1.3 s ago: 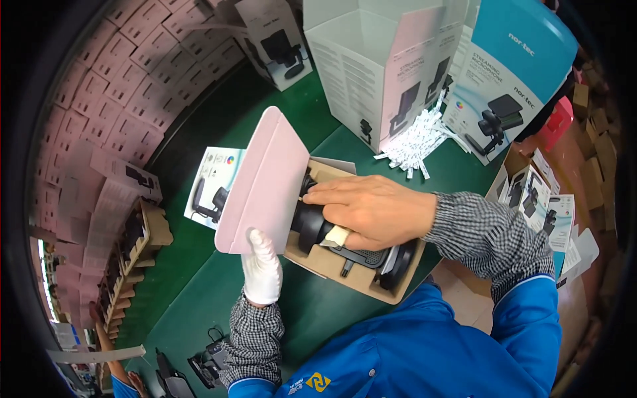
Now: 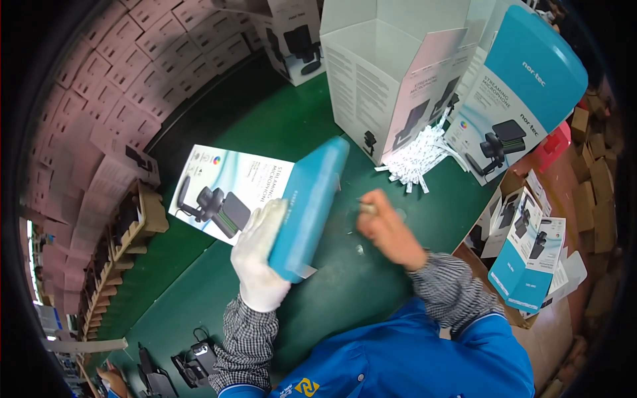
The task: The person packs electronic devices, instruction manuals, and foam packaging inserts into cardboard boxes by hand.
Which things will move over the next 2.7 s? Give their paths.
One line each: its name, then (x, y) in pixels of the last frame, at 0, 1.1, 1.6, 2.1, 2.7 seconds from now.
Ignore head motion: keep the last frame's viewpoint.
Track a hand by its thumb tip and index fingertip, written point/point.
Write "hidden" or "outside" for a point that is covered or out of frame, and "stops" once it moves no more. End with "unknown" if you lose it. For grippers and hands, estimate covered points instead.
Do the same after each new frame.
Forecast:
white and teal microphone box: (259, 204) (268, 190) (263, 185) (264, 186) (238, 162)
small cream-handled blade tool: (366, 208) (374, 180) (372, 169) (370, 173) hidden
left hand: (290, 237)/(271, 203) (321, 232)/(314, 201) (314, 228)/(309, 198) (314, 228)/(309, 199) (256, 169)/(246, 157)
right hand: (365, 216)/(362, 213) (381, 182)/(385, 179) (376, 173)/(380, 170) (360, 184)/(379, 185) (432, 147)/(450, 149)

